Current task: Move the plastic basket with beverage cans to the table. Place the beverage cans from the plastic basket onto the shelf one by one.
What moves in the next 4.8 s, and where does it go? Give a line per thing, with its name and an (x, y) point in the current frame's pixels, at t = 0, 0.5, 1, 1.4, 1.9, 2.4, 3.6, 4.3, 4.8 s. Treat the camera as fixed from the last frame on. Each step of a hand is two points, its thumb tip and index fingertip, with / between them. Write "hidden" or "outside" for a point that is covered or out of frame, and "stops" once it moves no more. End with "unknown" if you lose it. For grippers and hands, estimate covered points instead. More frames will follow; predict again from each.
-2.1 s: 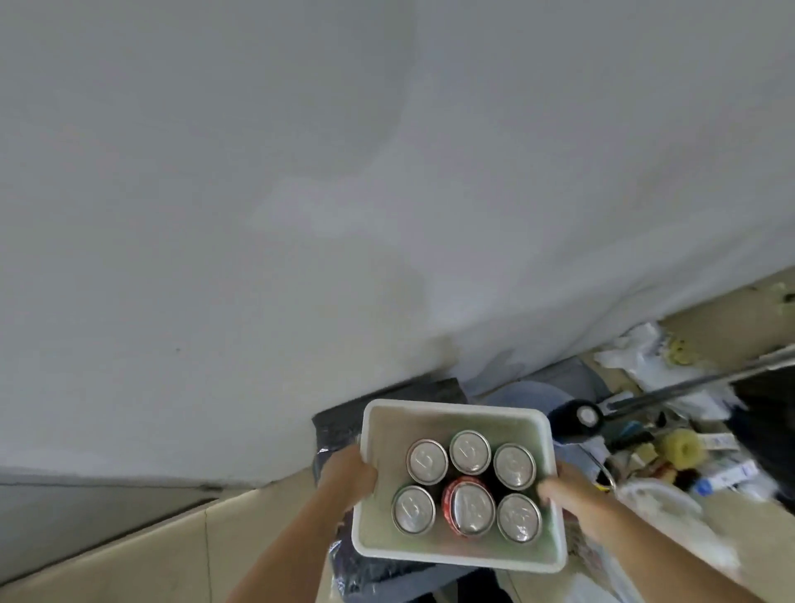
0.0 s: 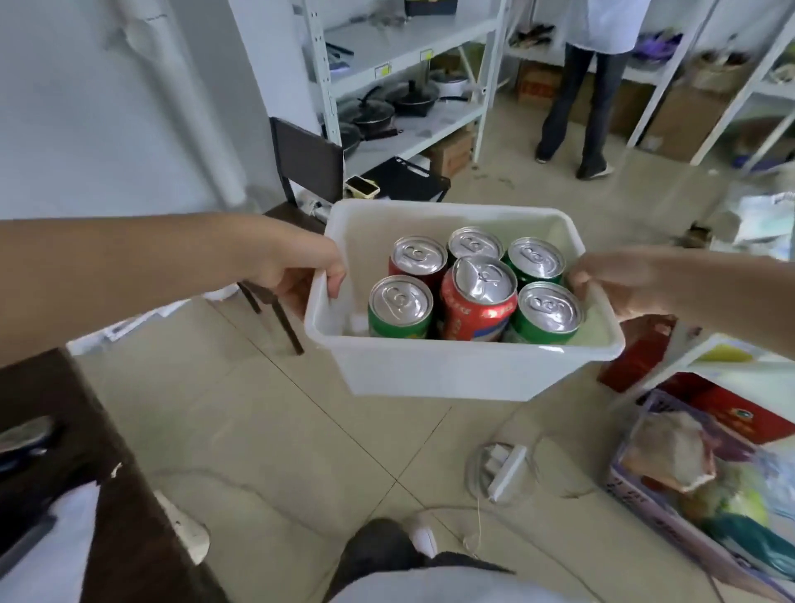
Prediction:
white plastic basket: (460, 301) (502, 133) (616, 98) (664, 54) (620, 13) (512, 18) (402, 161) (408, 146) (408, 146)
green soda can: (400, 311) (464, 148) (577, 119) (630, 83) (596, 40) (524, 21) (422, 158) (419, 154) (419, 100)
red, white and blue soda can: (477, 300) (512, 134) (622, 100) (670, 56) (627, 15) (523, 16) (406, 153) (407, 145) (411, 101)
red cola can: (417, 261) (484, 102) (604, 80) (650, 45) (605, 8) (514, 7) (408, 161) stops
green soda can: (475, 246) (520, 94) (637, 68) (679, 30) outside (511, 3) (395, 157) stops
green soda can: (534, 262) (557, 116) (664, 84) (704, 39) outside (514, 4) (388, 151) (391, 140) (391, 140)
green soda can: (545, 315) (555, 159) (655, 119) (699, 68) (649, 23) (523, 24) (397, 150) (399, 135) (399, 135)
right hand: (563, 293)/(558, 301) (552, 139)/(547, 138) (679, 112)/(672, 106) (721, 58)/(719, 48) (659, 8)/outside (525, 8)/outside (389, 145)/(387, 150) (415, 143)/(398, 144) (419, 99)/(400, 101)

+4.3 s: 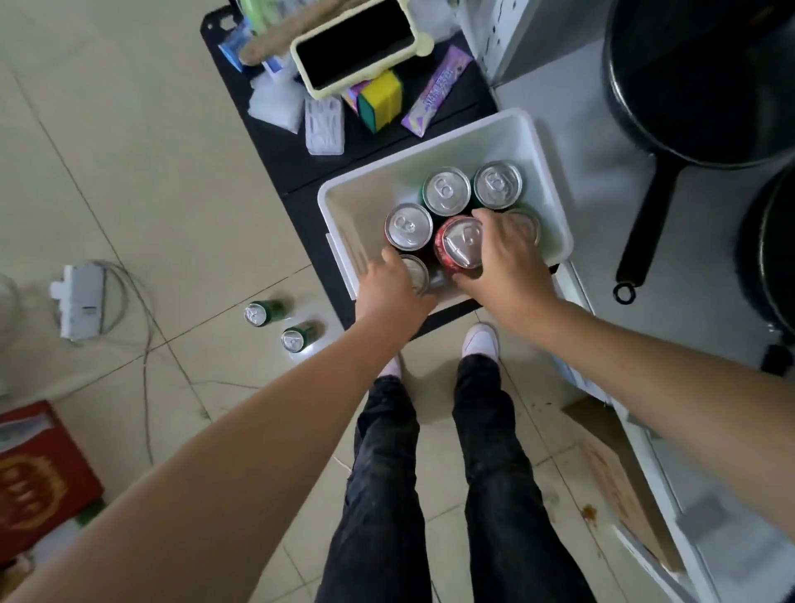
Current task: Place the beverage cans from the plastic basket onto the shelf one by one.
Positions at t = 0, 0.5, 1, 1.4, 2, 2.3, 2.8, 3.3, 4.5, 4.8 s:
green soda can: (410, 274) (430, 247) hidden outside hidden hidden hidden outside stops
red, white and blue soda can: (460, 245) (513, 239) hidden hidden hidden hidden hidden hidden hidden hidden
red cola can: (409, 228) (409, 228) (409, 228) (409, 228) (409, 228) (415, 229) (407, 222) (666, 196) hidden hidden
green soda can: (446, 193) (446, 193) (446, 193) (446, 193) (446, 193) (442, 195) (446, 205) (790, 231) hidden hidden
left hand: (430, 294)/(392, 261) (481, 301)/(428, 239) unknown
right hand: (454, 276)/(475, 210) (519, 295)/(559, 188) unknown

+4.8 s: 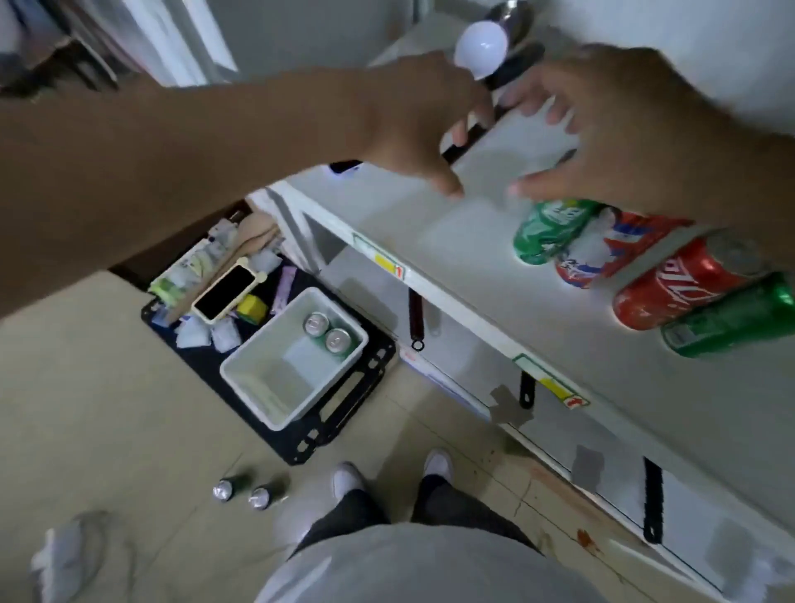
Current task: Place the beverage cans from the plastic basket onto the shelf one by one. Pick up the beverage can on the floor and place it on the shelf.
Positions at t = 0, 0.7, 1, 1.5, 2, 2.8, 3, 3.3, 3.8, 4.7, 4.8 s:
green soda can: (317, 326) (316, 324) (326, 327) (300, 322) (791, 377) outside outside outside stops
green soda can: (339, 342) (327, 348) (334, 347) (321, 347) outside outside outside outside stops
left hand: (465, 197)/(484, 120) (306, 345)/(307, 307) (318, 342)/(320, 308) (294, 345)/(301, 298) outside outside outside (792, 300)/outside (26, 541)/outside (195, 530)/(180, 512) (220, 522)/(204, 499)
right hand: (507, 194)/(511, 110) (327, 361)/(324, 328) (337, 353)/(330, 321) (310, 364)/(310, 323) outside outside outside outside (206, 469)/(179, 398) (227, 536)/(225, 505) (246, 529)/(239, 498)

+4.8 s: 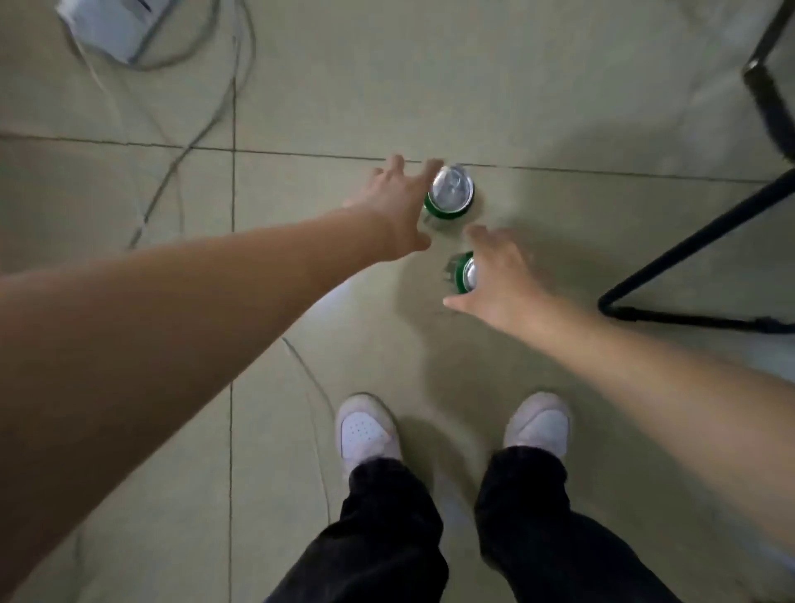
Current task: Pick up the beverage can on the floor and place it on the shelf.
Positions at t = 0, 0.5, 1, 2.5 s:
green and white can: (448, 194) (458, 217) hidden hidden
green and white can: (463, 272) (485, 265) hidden hidden
left hand: (425, 240)/(433, 163) (443, 248)/(459, 187) unknown
right hand: (443, 304)/(469, 236) (475, 286)/(496, 234) unknown

